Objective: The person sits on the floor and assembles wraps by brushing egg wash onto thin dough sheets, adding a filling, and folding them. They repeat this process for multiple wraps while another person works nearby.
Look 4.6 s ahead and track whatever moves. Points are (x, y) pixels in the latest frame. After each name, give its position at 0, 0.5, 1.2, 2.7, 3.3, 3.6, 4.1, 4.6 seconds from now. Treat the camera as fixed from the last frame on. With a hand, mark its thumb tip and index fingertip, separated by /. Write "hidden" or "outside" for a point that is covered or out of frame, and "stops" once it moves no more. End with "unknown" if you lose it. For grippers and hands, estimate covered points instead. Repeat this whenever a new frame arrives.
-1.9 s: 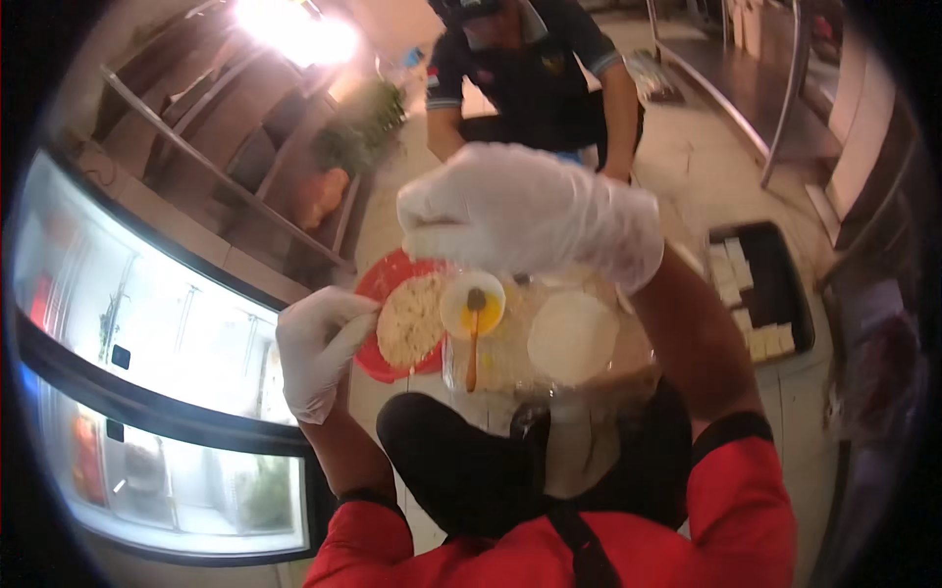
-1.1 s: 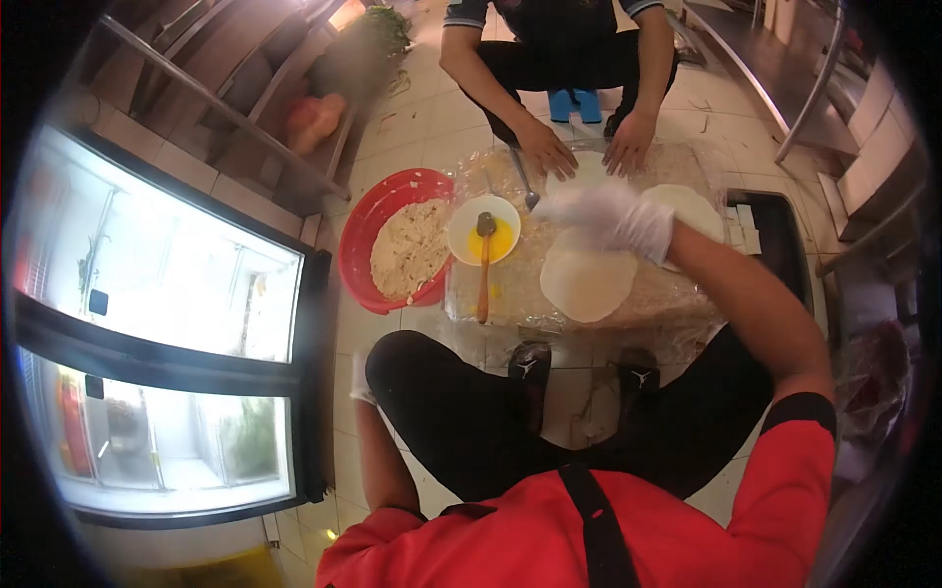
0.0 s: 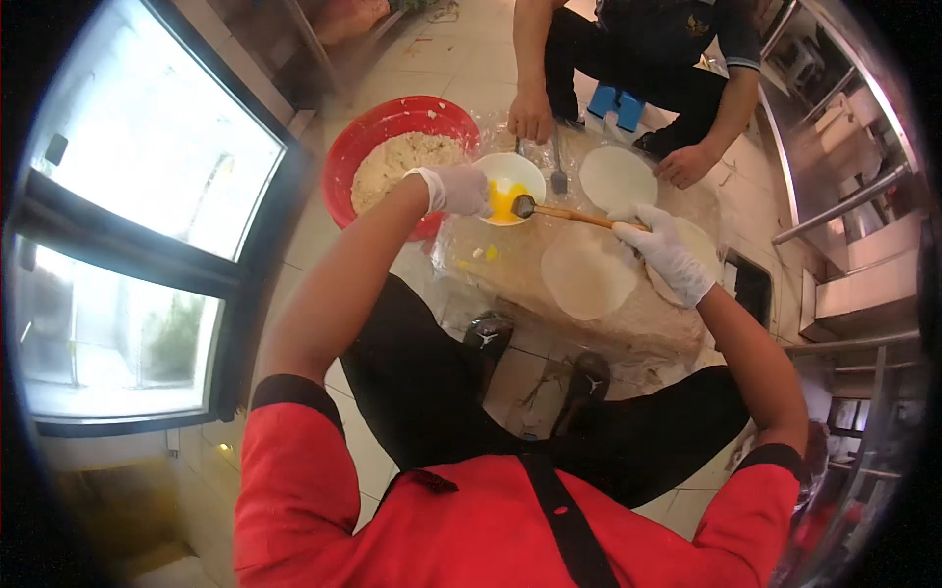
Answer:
wooden-handled pastry brush: (577, 216) (608, 222) (646, 246) (642, 279) (661, 260) (665, 245) (551, 206) (511, 220)
left hand: (485, 212)/(475, 207) (517, 266)/(507, 257) (526, 323)/(533, 299) (535, 332)/(544, 308) (531, 332)/(537, 310) (531, 333)/(538, 310) (521, 336)/(526, 316) (505, 307)/(498, 295)
right hand: (619, 229)/(613, 225) (662, 239)/(663, 234) (687, 259)/(692, 255) (690, 280)/(694, 274) (703, 267)/(708, 259) (706, 254)/(713, 248) (611, 222)/(601, 211) (530, 251)/(521, 240)

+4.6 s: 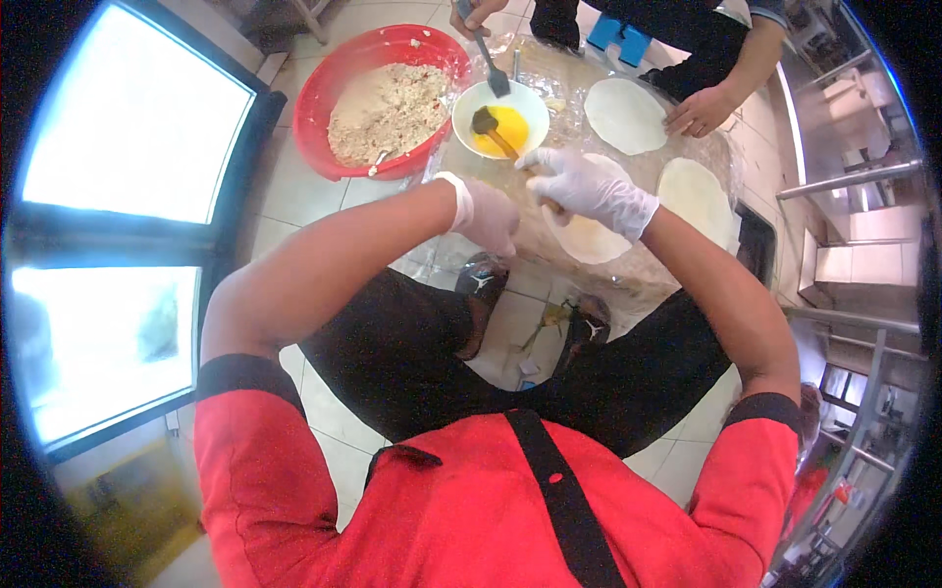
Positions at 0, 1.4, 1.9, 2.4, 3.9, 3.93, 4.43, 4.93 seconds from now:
wooden-handled pastry brush: (512, 153) (529, 164) stops
thin round dough sheet: (696, 203) (696, 203) (696, 203) (709, 208) (726, 204) (733, 205) (786, 204) (734, 242)
left hand: (505, 251)/(496, 237) (545, 220)/(511, 202) (562, 232)/(530, 208) (554, 230)/(532, 211) (647, 256)/(667, 223) (647, 256)/(667, 224) (648, 247)/(666, 222) (664, 196)/(660, 174)
right hand: (534, 188)/(523, 176) (670, 222)/(675, 216) (672, 218)/(671, 212) (694, 218)/(695, 218) (747, 176)/(744, 180) (751, 177)/(748, 181) (785, 176)/(778, 180) (685, 166)/(677, 169)

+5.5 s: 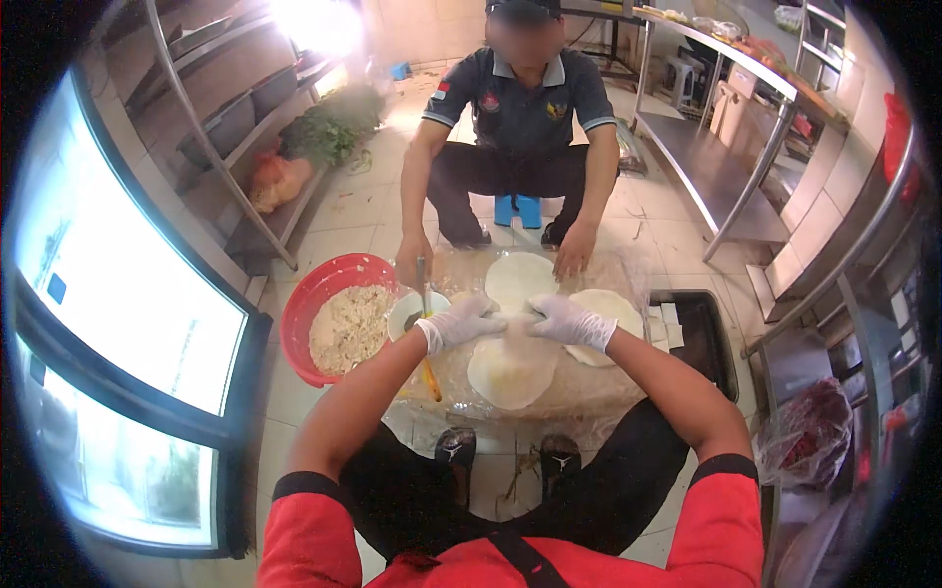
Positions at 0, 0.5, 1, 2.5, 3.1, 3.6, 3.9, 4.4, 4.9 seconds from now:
thin round dough sheet: (517, 345) (514, 340) (517, 337) (515, 366) stops
left hand: (501, 327)/(492, 328) (494, 324)/(488, 317) (494, 323)/(488, 314) (489, 397)/(507, 375) (482, 404)/(488, 387) (475, 395)/(461, 389) (434, 395)/(420, 389) (307, 298)/(316, 302) (334, 352)/(335, 359)
right hand: (526, 333)/(526, 318) (535, 319)/(544, 310) (540, 310)/(555, 308) (539, 379)/(536, 365) (550, 386)/(538, 367) (542, 394)/(535, 379) (521, 382)/(519, 369) (530, 349)/(528, 342) (623, 324)/(618, 321)

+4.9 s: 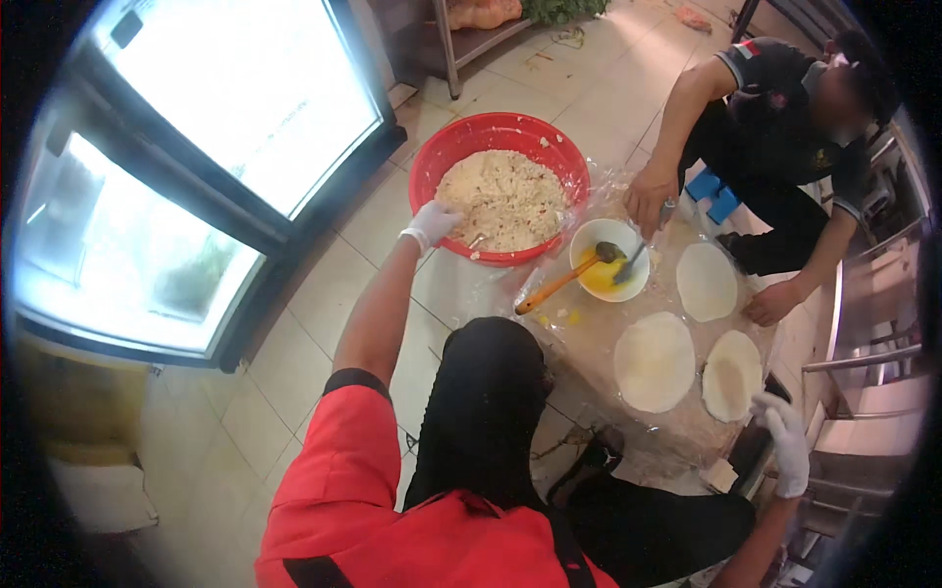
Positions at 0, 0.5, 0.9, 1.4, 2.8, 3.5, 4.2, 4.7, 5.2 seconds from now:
metal spoon: (477, 241) (476, 226) (497, 206) (513, 226) (489, 203) (552, 178) (667, 336) stops
scoop of crumbly filling: hidden hidden hidden hidden (501, 208) (558, 185) (660, 345) (654, 361) (649, 357)
left hand: (461, 217)/(455, 223) (474, 242)/(471, 236) (481, 212)/(478, 214) (507, 234)/(508, 235) (468, 209)/(471, 206) (531, 180)/(529, 187) (654, 326)/(645, 325) (652, 333)/(644, 333) (657, 331)/(647, 319)
right hand: (768, 409)/(761, 397) (745, 419)/(740, 415) (740, 398)/(735, 397) (737, 401)/(732, 398) (732, 380)/(726, 382) (673, 342)/(677, 295) (662, 353)/(665, 338) (664, 365)/(660, 350) (663, 362)/(659, 349)

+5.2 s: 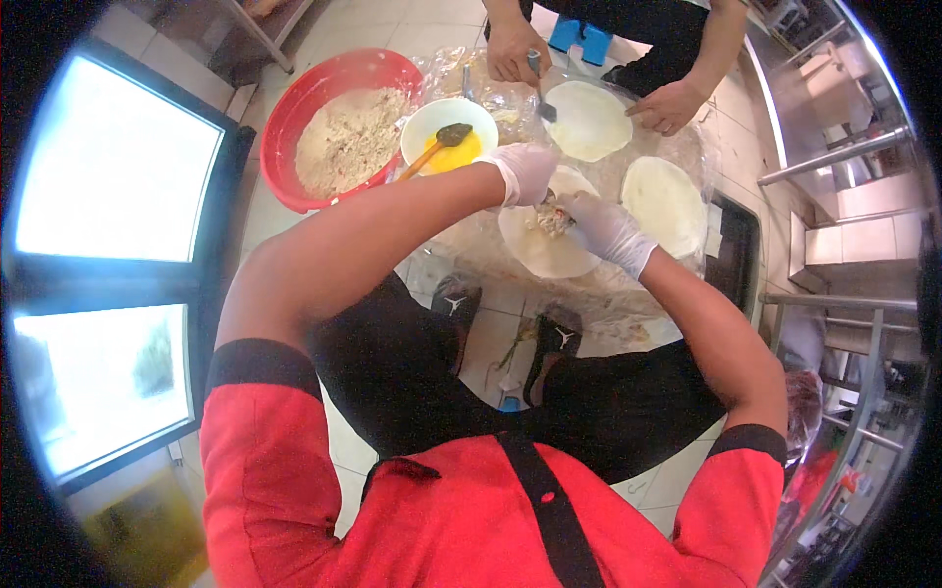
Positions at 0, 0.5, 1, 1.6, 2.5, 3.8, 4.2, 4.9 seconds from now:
metal spoon: (551, 198) (544, 203) (545, 200) (530, 183) (525, 175) (453, 88) (334, 98) (349, 165)
left hand: (544, 189)/(528, 182) (534, 189)/(530, 184) (536, 188)/(532, 182) (521, 171)/(518, 164) (512, 167)/(504, 164) (420, 90)/(433, 93) (308, 108)/(322, 104) (359, 168)/(350, 165)
right hand: (572, 221)/(563, 208) (564, 212)/(552, 203) (558, 219)/(550, 211) (559, 220)/(557, 218) (560, 215)/(560, 211) (561, 195)/(562, 190) (645, 196)/(638, 186) (635, 220)/(636, 225)

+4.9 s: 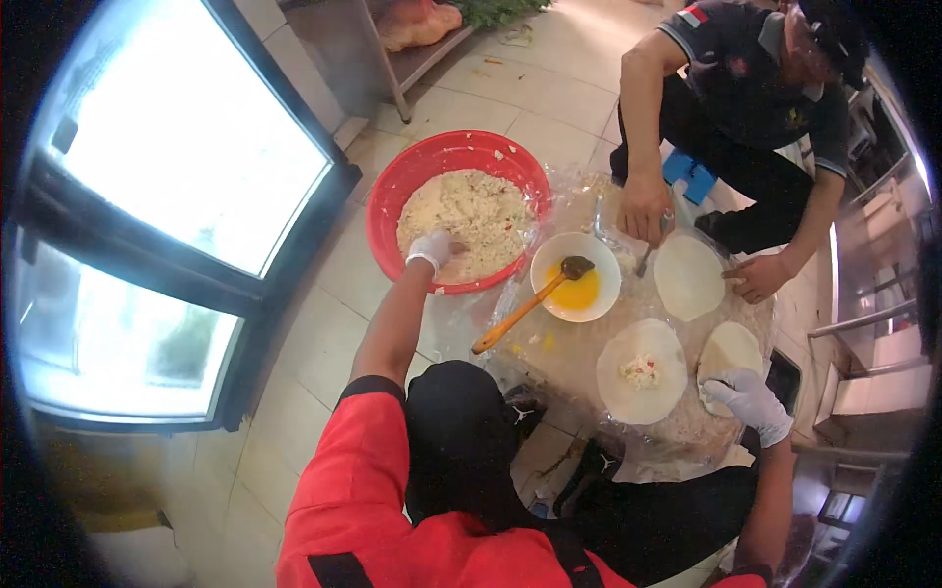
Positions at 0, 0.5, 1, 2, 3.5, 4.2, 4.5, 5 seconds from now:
wooden-handled pastry brush: (531, 303) (531, 303) (531, 303) (531, 303) (531, 303) (531, 303) (531, 303) (544, 286)
left hand: (465, 254)/(455, 246) (451, 278)/(449, 272) (464, 174)/(467, 168) (683, 328)/(649, 312) (658, 302)/(627, 302) (631, 304)/(622, 296) (544, 297)/(531, 273) (498, 302)/(496, 283)
right hand: (712, 389)/(709, 390) (692, 376)/(689, 371) (681, 371)/(683, 372) (684, 385)/(684, 376) (676, 388)/(680, 380) (677, 403)/(676, 404) (677, 387)/(679, 390) (676, 374)/(676, 374)

